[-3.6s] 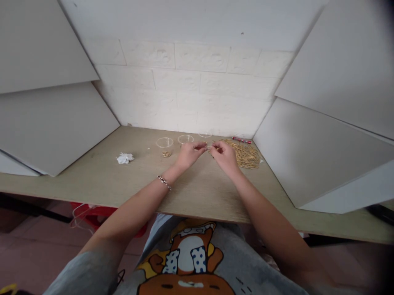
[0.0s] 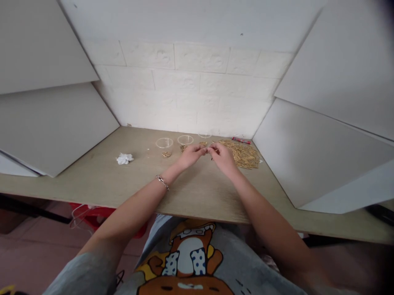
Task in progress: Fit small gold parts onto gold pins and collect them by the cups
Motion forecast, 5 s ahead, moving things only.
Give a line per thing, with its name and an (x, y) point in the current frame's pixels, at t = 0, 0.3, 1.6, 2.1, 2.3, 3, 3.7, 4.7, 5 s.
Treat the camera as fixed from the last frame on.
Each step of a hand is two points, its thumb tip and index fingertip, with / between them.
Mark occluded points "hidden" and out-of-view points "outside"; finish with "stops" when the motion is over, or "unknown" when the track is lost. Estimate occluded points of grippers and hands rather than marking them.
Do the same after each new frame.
right hand: (209, 148)/(207, 150) (209, 150)/(207, 149) (208, 152)/(206, 152) (208, 152)/(206, 153) (208, 152)/(208, 156) (208, 153)/(210, 159) (209, 147)/(209, 157) (210, 149)/(209, 150) (209, 149)/(208, 149)

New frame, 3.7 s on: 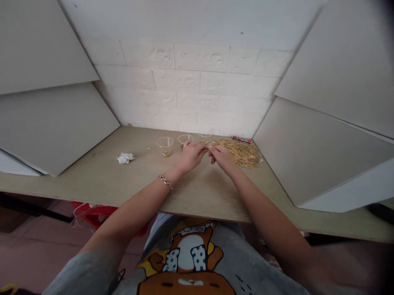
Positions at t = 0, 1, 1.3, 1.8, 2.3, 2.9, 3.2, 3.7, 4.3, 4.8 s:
right hand: (209, 146)/(209, 156) (210, 148)/(209, 149) (209, 148)/(208, 148) (209, 148)/(208, 149) (209, 147)/(208, 149) stops

